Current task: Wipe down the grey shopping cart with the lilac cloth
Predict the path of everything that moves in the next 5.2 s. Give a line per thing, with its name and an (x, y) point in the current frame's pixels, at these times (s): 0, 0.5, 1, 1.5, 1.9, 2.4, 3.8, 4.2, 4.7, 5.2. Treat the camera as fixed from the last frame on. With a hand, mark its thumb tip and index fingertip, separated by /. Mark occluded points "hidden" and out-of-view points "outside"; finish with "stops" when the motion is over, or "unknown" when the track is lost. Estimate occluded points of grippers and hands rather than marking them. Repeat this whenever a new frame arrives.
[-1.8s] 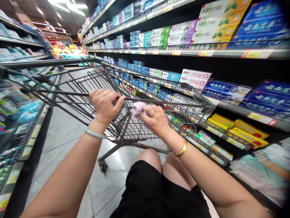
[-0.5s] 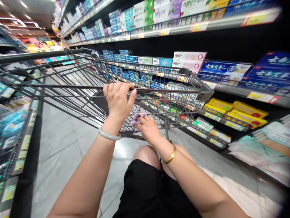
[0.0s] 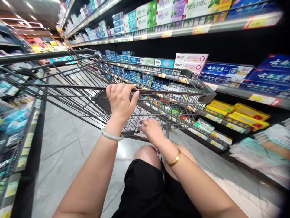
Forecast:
lilac cloth: (141, 125) (144, 119) (145, 92) (143, 100) (146, 105) (147, 111) (143, 114) (146, 115) (149, 118) (159, 126)
left hand: (139, 92)/(135, 90) (141, 96)/(133, 91) (138, 96)/(132, 92) (138, 96)/(132, 93) (139, 96)/(132, 94) (138, 97)/(130, 93) (132, 97)/(129, 90) (134, 117)/(134, 114) (142, 117)/(141, 116) (142, 118)/(141, 116)
right hand: (140, 130)/(138, 128) (145, 122)/(141, 119) (143, 96)/(141, 90) (146, 102)/(142, 100) (145, 110)/(143, 109) (146, 115)/(145, 114) (135, 123)/(134, 123) (135, 124)/(136, 124) (147, 129)/(148, 128) (160, 135)/(162, 135)

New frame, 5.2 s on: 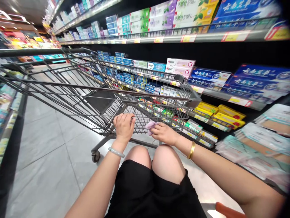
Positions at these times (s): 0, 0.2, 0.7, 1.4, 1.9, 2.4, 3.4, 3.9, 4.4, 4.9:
grey wire shopping cart: (121, 103) (122, 103) (122, 102) (132, 97) (131, 98) (134, 97) (134, 99) (131, 98) (121, 96) (111, 88)
lilac cloth: (151, 127) (156, 121) (163, 120) (182, 107) (188, 114) (187, 124) (192, 122) (198, 124) (187, 105) (147, 107)
left hand: (135, 118)/(134, 117) (133, 120)/(134, 116) (133, 122)/(133, 116) (178, 97)/(176, 91) (177, 100)/(169, 99) (173, 101)/(167, 100) (173, 102)/(166, 103) (173, 103)/(166, 104) (172, 103)/(167, 105) (129, 91)/(123, 100)
right hand: (153, 135)/(154, 135) (157, 129)/(157, 128) (163, 126)/(163, 127) (179, 109)/(177, 107) (193, 110)/(194, 103) (199, 113)/(199, 110) (190, 118)/(203, 110) (191, 125)/(203, 121) (186, 106)/(194, 93) (139, 93)/(140, 94)

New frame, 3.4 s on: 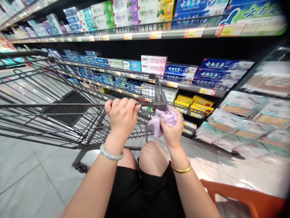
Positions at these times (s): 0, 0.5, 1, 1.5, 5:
grey wire shopping cart: (95, 109) (92, 109) (79, 108) (65, 101) (54, 103)
lilac cloth: (163, 121) (169, 121) (150, 107) (112, 116) hidden
left hand: (139, 105)/(135, 107) (139, 106)/(135, 107) (137, 107)/(135, 108) (89, 101)/(86, 111) (80, 103)/(78, 116)
right hand: (161, 116)/(170, 107) (163, 122)/(173, 117) (150, 108)/(155, 95) (100, 101)/(104, 101) unknown

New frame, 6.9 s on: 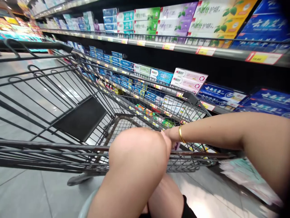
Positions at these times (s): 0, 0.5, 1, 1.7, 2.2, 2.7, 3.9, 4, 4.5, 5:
grey wire shopping cart: hidden hidden (113, 127) (121, 135) (121, 128) (128, 132) (131, 137) (131, 134) (128, 146) (123, 138)
lilac cloth: (176, 146) (182, 142) (188, 138) (197, 145) (199, 140) (202, 142) (174, 178) (169, 185) (170, 194) (171, 181)

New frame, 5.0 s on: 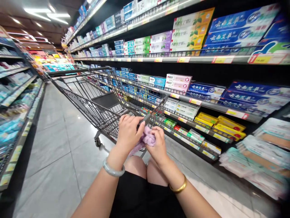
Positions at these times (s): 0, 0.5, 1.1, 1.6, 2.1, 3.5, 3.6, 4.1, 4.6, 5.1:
grey wire shopping cart: (117, 109) (112, 108) (108, 108) (108, 107) (109, 106) (116, 106) (116, 107) (112, 109) (111, 113) (115, 111)
lilac cloth: (146, 139) (140, 140) (137, 142) (139, 141) (137, 138) (131, 127) (129, 120) (128, 125) (126, 133) (135, 132)
left hand: (144, 122)/(144, 120) (135, 123)/(137, 122) (129, 125)/(132, 124) (129, 124)/(131, 123) (123, 123)/(125, 122) (124, 115)/(121, 120) (122, 116)/(120, 120) (115, 121)/(112, 126) (108, 126)/(106, 129) (127, 119)/(122, 118)
right hand: (147, 139)/(148, 133) (145, 137)/(143, 129) (140, 142)/(139, 137) (140, 142)/(137, 137) (139, 138)/(137, 132) (131, 130)/(128, 124) (132, 123)/(128, 116) (129, 126)/(125, 120) (130, 132)/(126, 126) (137, 132)/(138, 127)

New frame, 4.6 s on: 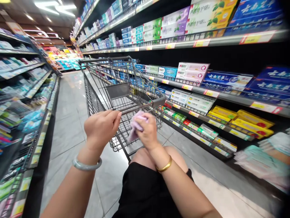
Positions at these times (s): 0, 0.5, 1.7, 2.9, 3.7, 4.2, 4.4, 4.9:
lilac cloth: (137, 124) (146, 123) (127, 141) (149, 125) (151, 113) (151, 110) (149, 113) (151, 118)
left hand: (119, 115)/(117, 118) (138, 109)/(133, 108) (139, 109)/(128, 115) (125, 112)/(117, 118) (144, 106)/(139, 107) (140, 108)/(136, 108) (137, 110)/(133, 110) (137, 109)/(134, 106)
right hand: (141, 123)/(137, 117) (148, 124)/(149, 118) (130, 145)/(126, 142) (149, 132)/(147, 129) (151, 119)/(150, 113) (154, 114)/(152, 108) (153, 116)/(151, 110) (150, 119)/(150, 114)

